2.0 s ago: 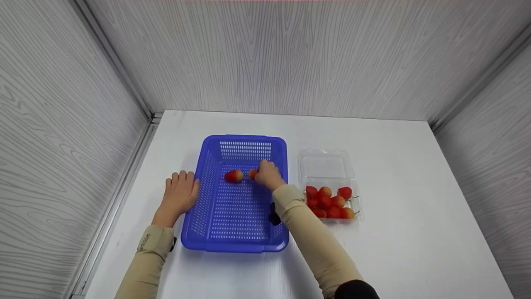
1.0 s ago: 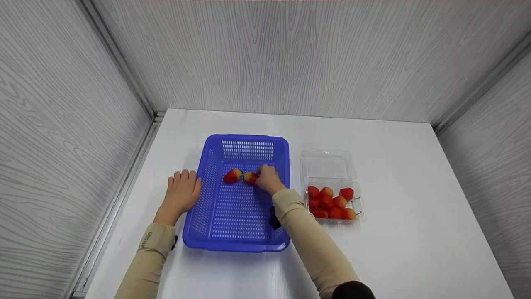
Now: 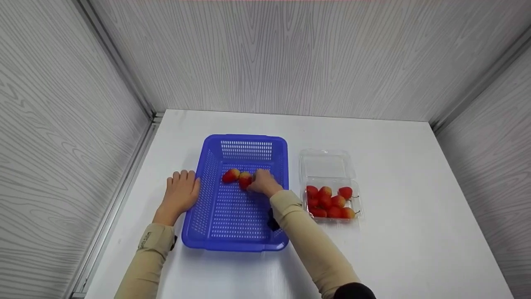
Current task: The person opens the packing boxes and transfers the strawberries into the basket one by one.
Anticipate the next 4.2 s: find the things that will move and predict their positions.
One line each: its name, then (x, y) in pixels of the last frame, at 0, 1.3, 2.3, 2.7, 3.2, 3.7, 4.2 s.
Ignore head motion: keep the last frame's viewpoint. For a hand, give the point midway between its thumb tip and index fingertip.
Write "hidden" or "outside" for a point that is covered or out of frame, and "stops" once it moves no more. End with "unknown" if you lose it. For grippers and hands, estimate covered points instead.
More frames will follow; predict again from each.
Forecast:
small red strawberry: (325, 202) (325, 202) (325, 199) (315, 179) (277, 166) (260, 169) hidden
right hand: (247, 183) (318, 180) (321, 194) (308, 175) (270, 163) (257, 167) (258, 170)

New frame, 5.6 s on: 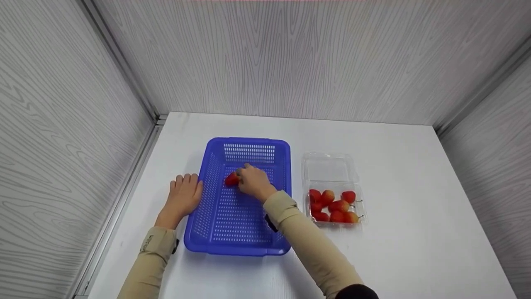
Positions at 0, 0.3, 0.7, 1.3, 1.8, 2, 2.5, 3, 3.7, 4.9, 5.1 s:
small red strawberry: (314, 195) (314, 195) (314, 195) (314, 195) (314, 195) (314, 195) (314, 195) (316, 196) (321, 194) (242, 179) (235, 183)
right hand: (237, 174) (230, 182) (233, 187) (240, 172) (294, 166) (312, 175) (312, 192) (310, 192) (312, 193) (237, 177) (231, 182)

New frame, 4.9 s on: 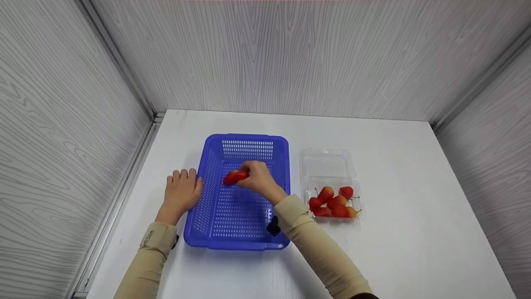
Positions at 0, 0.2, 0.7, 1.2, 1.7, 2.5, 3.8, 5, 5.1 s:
small red strawberry: (241, 175) (234, 179) (235, 191) (230, 195) (228, 201) stops
right hand: (236, 173) (230, 179) (232, 190) (227, 193) (225, 190) (276, 158) (331, 186) (320, 185) (321, 182)

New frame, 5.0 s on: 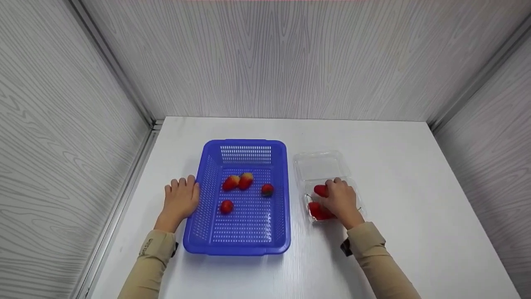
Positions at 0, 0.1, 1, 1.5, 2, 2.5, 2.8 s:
red and yellow strawberry: (322, 190) (323, 187) (256, 181) (245, 187) (244, 199) stops
right hand: (318, 188) (320, 185) (252, 179) (242, 189) (242, 195) (240, 191) (244, 180)

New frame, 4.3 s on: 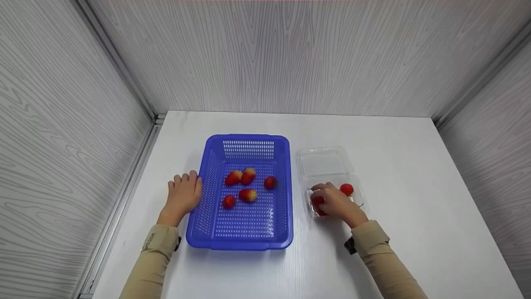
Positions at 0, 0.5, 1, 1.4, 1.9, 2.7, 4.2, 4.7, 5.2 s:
small red strawberry: (318, 201) (318, 199) (318, 198) (322, 190) (305, 178) (265, 192) (263, 200) stops
right hand: (312, 197) (310, 193) (316, 193) (317, 186) (301, 174) (264, 189) (262, 191) (277, 171) (331, 165)

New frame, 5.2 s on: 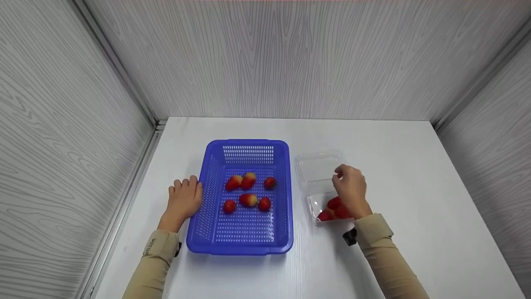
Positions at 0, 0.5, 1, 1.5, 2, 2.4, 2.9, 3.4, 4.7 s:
small red strawberry: (345, 193) (344, 192) (342, 193) (336, 186) (299, 187) (266, 200) (238, 213) (232, 226) hidden
right hand: (331, 169) (341, 188) (337, 187) (329, 181) (293, 182) (260, 195) (233, 208) (230, 221) (230, 219)

